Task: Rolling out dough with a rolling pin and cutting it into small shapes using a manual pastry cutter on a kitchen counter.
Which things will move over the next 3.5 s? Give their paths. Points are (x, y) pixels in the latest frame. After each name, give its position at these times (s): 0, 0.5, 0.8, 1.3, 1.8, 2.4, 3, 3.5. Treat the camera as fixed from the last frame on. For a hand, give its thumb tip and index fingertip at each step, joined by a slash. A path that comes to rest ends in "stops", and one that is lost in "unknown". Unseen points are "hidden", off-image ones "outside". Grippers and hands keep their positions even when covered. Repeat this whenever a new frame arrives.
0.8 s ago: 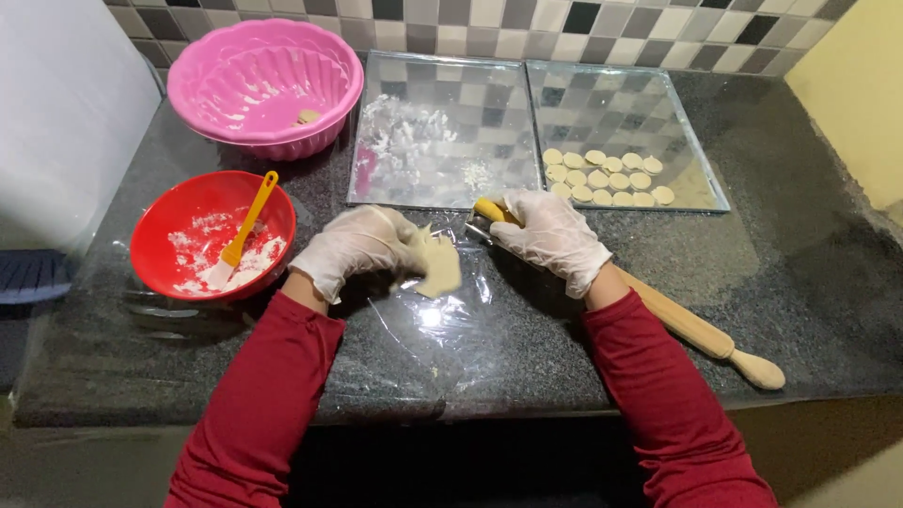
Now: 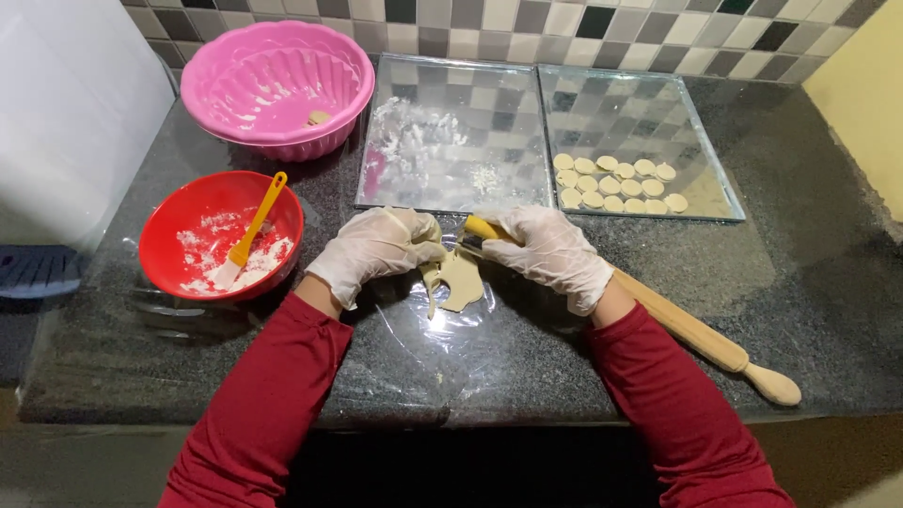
yellow-handled pastry cutter: (504, 248) (519, 247) (523, 262) (520, 265) stops
rolled dough sheet: (456, 279) (456, 281) (459, 283) (459, 284) (461, 297) (470, 305) stops
small dough disc: (584, 165) (584, 165) (584, 165) (584, 165) (584, 165) (563, 116) (373, 191) (364, 193)
left hand: (440, 257)/(436, 252) (455, 276)/(453, 252) (457, 283)/(454, 256) (457, 278)/(456, 257) (463, 294)/(461, 273) (466, 301)/(465, 271) stops
right hand: (476, 244)/(466, 214) (500, 242)/(487, 221) (499, 255)/(497, 240) (491, 242)/(490, 234) (613, 165)/(603, 163) (566, 131)/(571, 137) (376, 199)/(386, 186) (517, 125)/(518, 126)

